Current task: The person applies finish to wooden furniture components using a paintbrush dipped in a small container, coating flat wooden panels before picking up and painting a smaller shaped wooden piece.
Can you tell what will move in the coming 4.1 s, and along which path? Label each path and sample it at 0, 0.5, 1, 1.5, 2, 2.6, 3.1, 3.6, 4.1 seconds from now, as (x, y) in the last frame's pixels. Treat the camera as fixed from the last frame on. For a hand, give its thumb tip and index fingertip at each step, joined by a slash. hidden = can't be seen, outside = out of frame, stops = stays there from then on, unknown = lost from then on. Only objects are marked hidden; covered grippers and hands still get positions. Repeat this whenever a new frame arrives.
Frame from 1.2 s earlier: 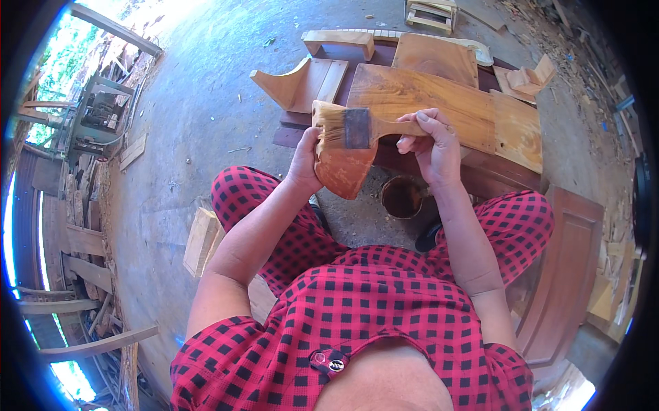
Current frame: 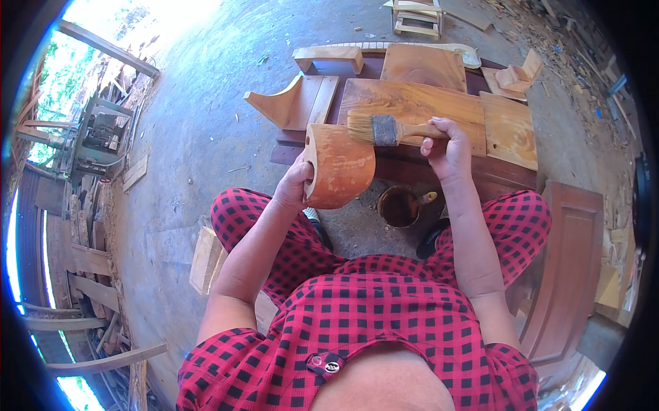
curved orange wooden block: (339, 165) (348, 174) (355, 186) (332, 167) (355, 178) (323, 156) (351, 180) (341, 170) (328, 157)
wide wooden-handled paintbrush: (396, 130) (382, 135) (396, 133) (374, 158) (397, 124) (406, 130) (379, 134) (378, 144) (373, 154)
left hand: (315, 171)/(332, 142) (326, 178)/(346, 144) (339, 191)/(355, 160) (321, 162)/(331, 138) (335, 181)/(354, 154) (287, 145)/(314, 137) (327, 175)/(348, 155) (315, 163)/(336, 145) (300, 144)/(322, 133)
right hand: (439, 120)/(432, 120) (429, 125)/(422, 126) (443, 113)/(438, 115) (424, 138)/(419, 141) (443, 120)/(438, 121) (451, 123)/(447, 124) (427, 127)/(421, 128) (427, 129)/(422, 132) (419, 136)/(414, 137)

